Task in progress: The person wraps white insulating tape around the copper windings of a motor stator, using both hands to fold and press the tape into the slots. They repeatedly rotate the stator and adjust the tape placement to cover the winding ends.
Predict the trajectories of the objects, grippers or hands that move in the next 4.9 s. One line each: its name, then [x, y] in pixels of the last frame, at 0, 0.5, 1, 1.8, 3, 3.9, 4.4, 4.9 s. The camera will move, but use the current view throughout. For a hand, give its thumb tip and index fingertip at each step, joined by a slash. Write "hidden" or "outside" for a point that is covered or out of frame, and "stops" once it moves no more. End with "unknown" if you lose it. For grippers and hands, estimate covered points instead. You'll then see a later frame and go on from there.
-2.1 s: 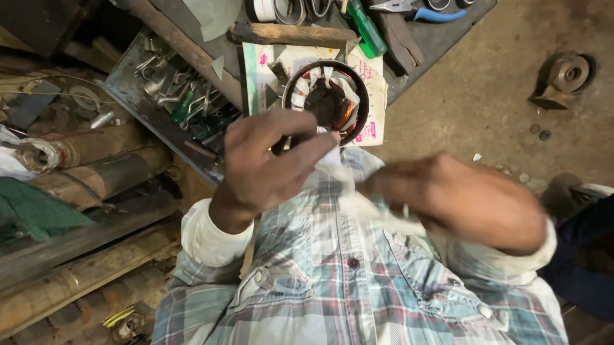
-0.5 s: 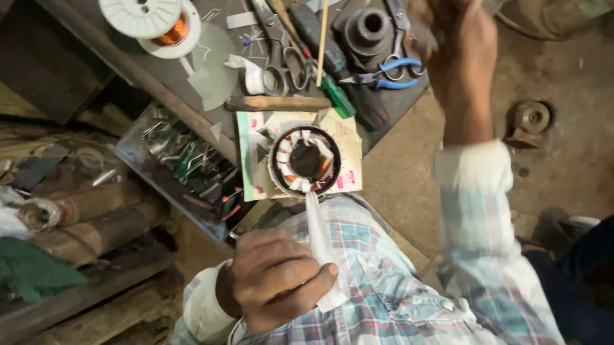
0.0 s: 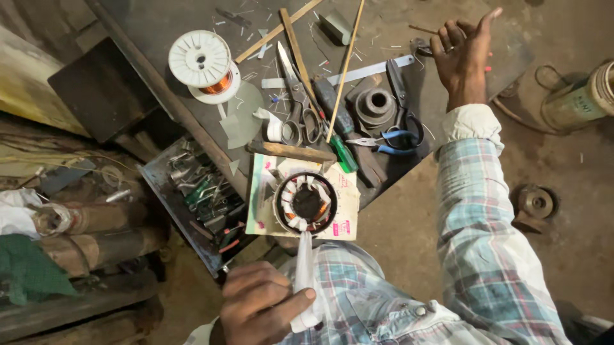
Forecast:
white insulating tape strip: [305, 273] [317, 278] [306, 297] [319, 276] [293, 225] [346, 267] [334, 230] [350, 236]
left hand: [306, 309]/[308, 292] [321, 332]/[315, 310] outside [263, 264]/[261, 244] [247, 219]/[247, 197] [293, 268]/[293, 257] [299, 240]/[296, 237] [299, 233]/[269, 169]

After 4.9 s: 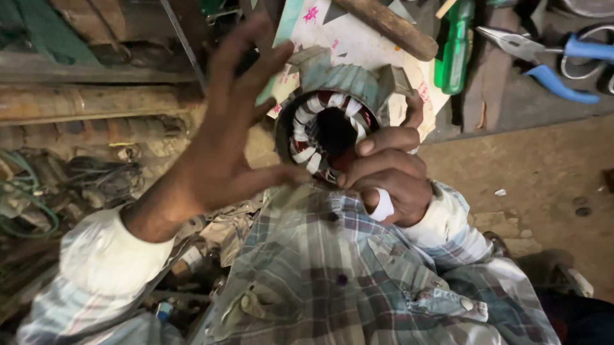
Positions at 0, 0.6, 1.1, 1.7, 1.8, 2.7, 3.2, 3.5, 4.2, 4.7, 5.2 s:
motor stator with copper windings: [331, 125] [341, 108] [332, 112] [331, 110] [330, 112] [327, 118] [326, 119] [329, 116] [335, 119] [325, 128] [325, 128]
white insulating tape strip: [382, 204] [371, 204] [376, 202] [384, 192] [384, 194] [377, 203] [379, 204] [383, 206] [292, 226] [319, 176] [315, 186]
left hand: [314, 174]/[298, 64] [309, 169]/[332, 78] [306, 176]/[316, 77] [297, 167]/[287, 14] [294, 170]/[291, 27] [299, 166]/[312, 80] [288, 168]/[315, 84] [274, 156]/[319, 74] [312, 150]/[331, 59] [262, 163]/[263, 134] [308, 166]/[317, 163]
right hand: [366, 193]/[355, 184] [351, 192]/[347, 188] [353, 193]/[351, 186] [359, 188]/[348, 175] [354, 189]/[345, 175] [363, 193]/[358, 182] [348, 182]/[347, 181] [369, 205]/[351, 194] [304, 236]/[306, 214] [308, 191]/[308, 197] [332, 197]/[330, 208]

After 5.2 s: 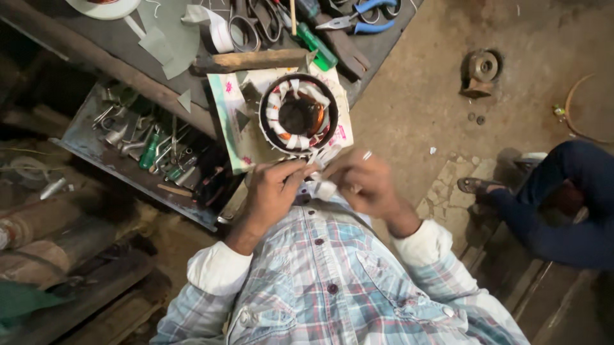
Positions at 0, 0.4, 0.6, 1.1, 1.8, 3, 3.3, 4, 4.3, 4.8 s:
green-handled screwdriver: [313, 44] [307, 36] [328, 68] [397, 179] [400, 154] [327, 151] [471, 108] [341, 168] [336, 159] [322, 157]
left hand: [307, 167]/[311, 162] [306, 166]/[305, 164] [305, 168]/[305, 163] [305, 171]/[313, 165] [313, 174]/[321, 169] [311, 177]/[314, 175] [309, 180]/[322, 170] stops
right hand: [341, 176]/[345, 181] [326, 63]/[322, 34] [340, 91]/[335, 60] [403, 217]/[387, 188] [511, 200]/[466, 185] [426, 218]/[415, 232] [428, 241]/[399, 229] [416, 268]/[402, 246] [401, 250]/[388, 226] [387, 246]/[373, 224]

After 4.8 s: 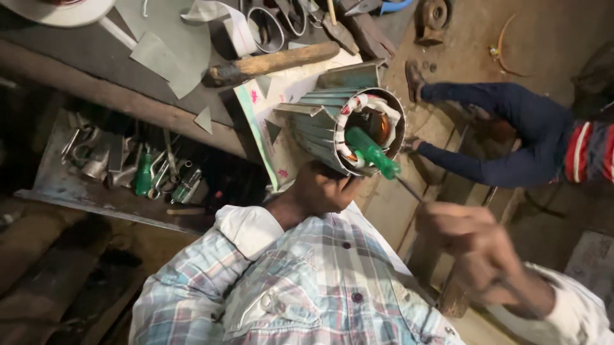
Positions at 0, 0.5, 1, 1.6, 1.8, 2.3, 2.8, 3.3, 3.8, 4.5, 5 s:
motor stator with copper windings: [353, 128] [351, 124] [352, 122] [353, 124] [352, 124] [355, 124] [354, 123] [355, 125] [352, 123] [360, 120] [367, 115]
white insulating tape strip: hidden hidden hidden hidden hidden hidden hidden hidden hidden [363, 170] [392, 172]
green-handled screwdriver: [383, 163] [488, 120] [494, 186] [474, 190] [431, 179] [406, 175] [468, 163] [441, 156] [466, 149] [391, 27] hidden
left hand: [354, 178]/[363, 168] [351, 176]/[362, 165] [352, 174]/[370, 164] [353, 174]/[365, 167] [354, 175]/[368, 163] [359, 173]/[370, 162] [357, 174]/[370, 165] [357, 169]/[370, 161] [358, 168]/[367, 161] [356, 164]/[367, 156] [414, 200]/[403, 197]
right hand: [476, 243]/[448, 221] [551, 256]/[520, 228] outside/[591, 235] [593, 263]/[568, 230] [584, 251]/[555, 219] [574, 248]/[536, 221] outside/[570, 213] outside/[563, 190] outside/[560, 195] outside [440, 24]/outside

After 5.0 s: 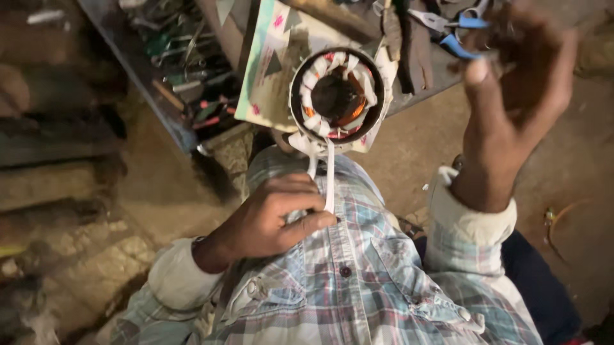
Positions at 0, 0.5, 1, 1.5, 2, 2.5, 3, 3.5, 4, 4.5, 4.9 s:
white insulating tape strip: [330, 182] [318, 206] [318, 224] [329, 230] [336, 249] [328, 255] [338, 244] [335, 255] [328, 256] [322, 259] [313, 263]
left hand: [328, 222]/[323, 214] [314, 268]/[301, 265] [321, 309]/[312, 295] [338, 338]/[335, 330] outside outside outside outside outside outside [297, 307]/[295, 295]
right hand: [471, 65]/[501, 36] [369, 155]/[375, 139] [324, 183]/[327, 173] [336, 187]/[346, 184] [352, 186]/[356, 190] [360, 187]/[366, 189] [350, 230]/[340, 224] [364, 186]/[343, 184] [358, 187]/[334, 186] [355, 191]/[328, 183] [345, 220]/[336, 218]

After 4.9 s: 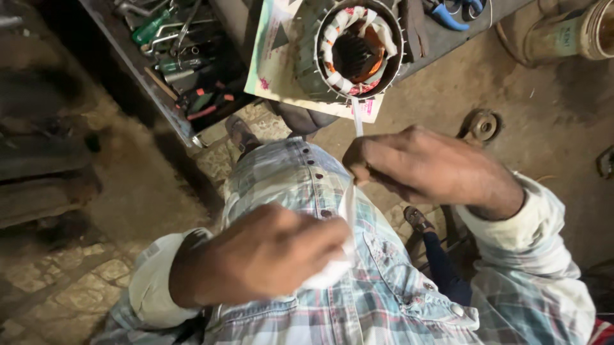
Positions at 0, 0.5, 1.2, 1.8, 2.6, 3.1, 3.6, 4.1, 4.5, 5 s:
white insulating tape strip: [347, 211] [343, 148] [340, 128] [337, 137] [337, 90] [346, 98] [341, 102] [354, 80] [351, 157] [352, 151]
left hand: [339, 253]/[334, 243] [344, 122]/[369, 112] [345, 140]/[351, 120] [343, 116]/[352, 107] [349, 75]/[352, 70] [365, 87]/[370, 73] [370, 97]/[370, 92] [374, 68]/[379, 66] [355, 237]/[367, 234] [344, 128]/[351, 106]
right hand: [371, 169]/[364, 167] [376, 170]/[362, 167] [369, 161]/[361, 153] [354, 120]/[356, 104] [352, 91]/[367, 78] [350, 103]/[360, 79] [344, 112]/[365, 81] [362, 101]/[371, 86] [367, 151]/[359, 138] [356, 141]/[366, 140]

